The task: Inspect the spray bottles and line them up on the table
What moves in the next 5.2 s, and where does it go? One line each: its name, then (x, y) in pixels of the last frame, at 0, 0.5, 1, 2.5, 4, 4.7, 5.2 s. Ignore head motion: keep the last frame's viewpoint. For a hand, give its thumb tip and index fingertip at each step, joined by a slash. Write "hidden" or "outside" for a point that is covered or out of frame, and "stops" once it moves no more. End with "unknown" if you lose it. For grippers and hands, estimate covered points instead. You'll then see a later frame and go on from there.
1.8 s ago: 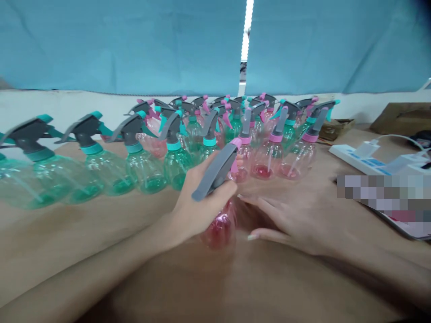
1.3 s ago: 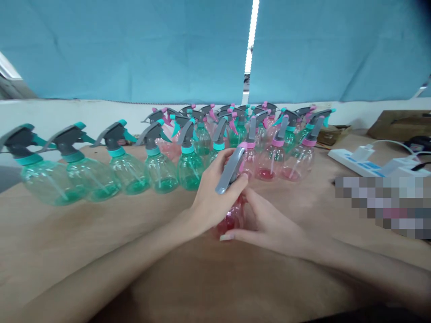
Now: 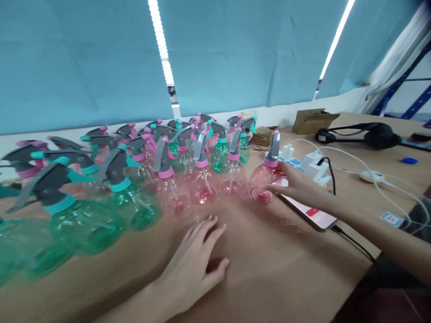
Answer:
pink spray bottle: (267, 177) (260, 166) (258, 165) (262, 169) stops
left hand: (220, 259)/(226, 229) (217, 259)/(226, 228) (217, 259)/(226, 226) outside outside outside outside/(69, 257)
right hand: (263, 186)/(265, 167) (255, 172)/(257, 155) (253, 171)/(254, 153) outside outside unknown

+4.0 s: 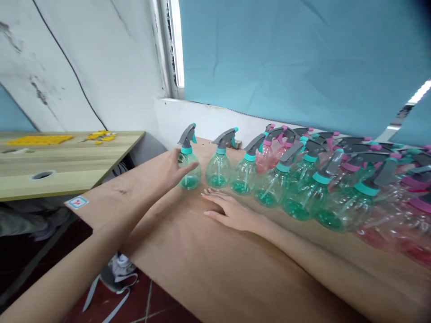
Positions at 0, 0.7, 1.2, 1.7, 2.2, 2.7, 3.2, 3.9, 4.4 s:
green spray bottle: (189, 166) (286, 235) outside outside outside outside outside outside outside
left hand: (197, 162)/(188, 155) (294, 240)/(266, 215) outside/(420, 213) outside (409, 225)/outside (407, 227)/(424, 223) (423, 228)/outside (416, 229)/(428, 208) (414, 229)/(419, 209)
right hand: (207, 214)/(201, 194) (271, 269)/(269, 201) outside/(357, 241) (396, 320)/(359, 238) (383, 292)/(353, 238) (381, 291)/(353, 239) (377, 280)/(352, 239) (380, 281)/(354, 238) (382, 281)/(357, 236)

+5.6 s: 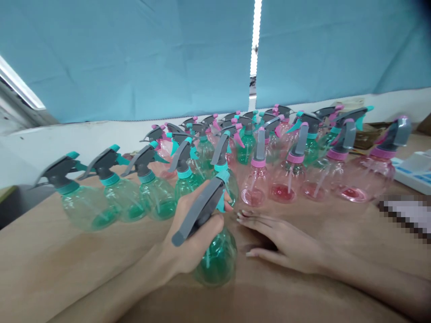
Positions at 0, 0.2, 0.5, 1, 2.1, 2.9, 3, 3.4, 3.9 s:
left hand: (220, 219)/(230, 209) (223, 215)/(236, 190) (226, 213)/(239, 184) (225, 214)/(236, 186) (223, 216)/(235, 189) (220, 221)/(228, 212) (220, 220)/(231, 206) (225, 213)/(235, 185) (226, 211)/(236, 188)

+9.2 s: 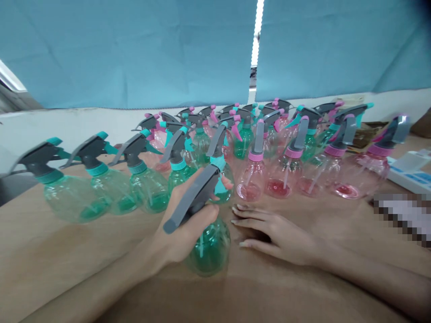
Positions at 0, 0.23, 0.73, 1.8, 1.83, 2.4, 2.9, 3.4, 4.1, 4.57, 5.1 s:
green spray bottle: (208, 238) (209, 235) (209, 234) (211, 234) (211, 233) (209, 230) (171, 261) (25, 307) outside (8, 221) (30, 209)
green spray bottle: (72, 193) (72, 193) (72, 193) (72, 193) (72, 193) (72, 193) (72, 193) (72, 193) (78, 203) (84, 201) (85, 201)
left hand: (215, 203)/(226, 189) (217, 201)/(228, 179) (220, 198)/(227, 185) (230, 198)/(224, 190) (230, 199)/(223, 191) (226, 226)/(215, 197) (184, 272)/(177, 223) (23, 320)/(26, 270) outside unknown
right hand: (244, 248)/(230, 222) (245, 248)/(231, 221) (245, 247)/(230, 221) (242, 246)/(231, 222) (242, 246)/(231, 222) (244, 247)/(232, 224) (233, 261)/(224, 240) (77, 267)/(90, 240) (41, 221)/(70, 185) (39, 219)/(79, 185) (41, 224)/(82, 186)

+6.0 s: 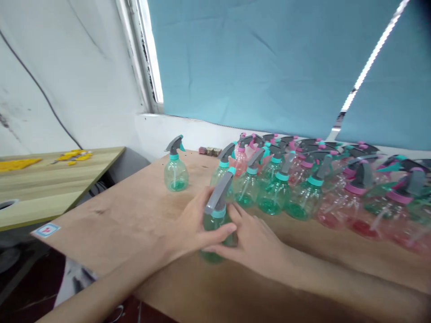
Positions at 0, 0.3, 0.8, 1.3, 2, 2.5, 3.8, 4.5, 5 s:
green spray bottle: (216, 230) (253, 246) (306, 251) (326, 235) (328, 234) (333, 234) (325, 235) stops
left hand: (233, 224)/(228, 194) (286, 222)/(280, 201) (340, 228)/(345, 209) (340, 216)/(352, 198) (344, 218)/(353, 207) (347, 214)/(349, 210) (344, 209)/(343, 197) (346, 210)/(344, 197) (343, 214)/(346, 209)
right hand: (209, 245)/(215, 206) (243, 269)/(244, 225) (313, 281)/(291, 226) (332, 267)/(309, 231) (331, 260)/(310, 231) stops

